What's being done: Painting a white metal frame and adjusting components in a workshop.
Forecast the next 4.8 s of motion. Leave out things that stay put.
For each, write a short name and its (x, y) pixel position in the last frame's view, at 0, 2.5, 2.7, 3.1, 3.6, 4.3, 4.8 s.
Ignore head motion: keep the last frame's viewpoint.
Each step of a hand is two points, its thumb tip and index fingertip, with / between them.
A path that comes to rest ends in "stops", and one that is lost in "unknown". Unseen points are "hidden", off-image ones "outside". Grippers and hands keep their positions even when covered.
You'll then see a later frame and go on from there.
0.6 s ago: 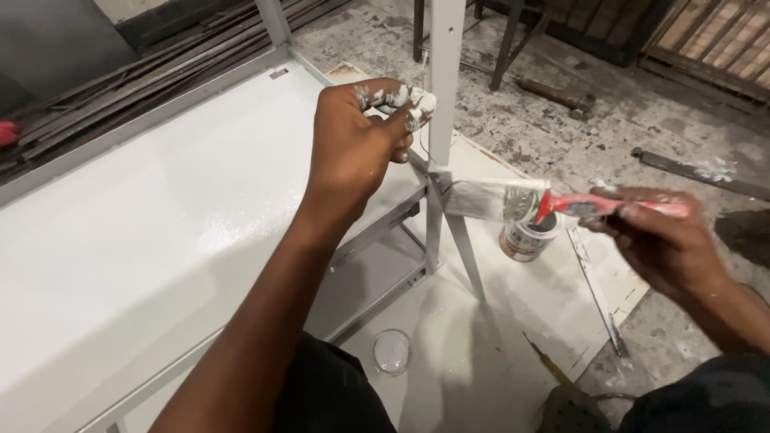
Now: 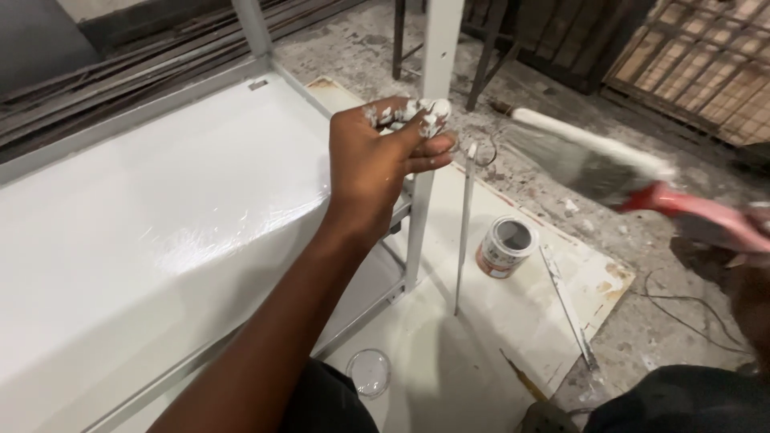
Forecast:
red-handled paintbrush: (644, 195) hidden (670, 167) (558, 256) (579, 229) (529, 231) (538, 349)
thin white metal bar with wire loop: (464, 231) (477, 230) (478, 227) (486, 230) (493, 232) (505, 244) (536, 228)
left hand: (419, 118)/(431, 114) (475, 174)/(479, 170) (466, 168)/(472, 164) (502, 143)/(504, 130) (520, 106)/(510, 104) (538, 113)/(533, 100) (523, 129)/(537, 116)

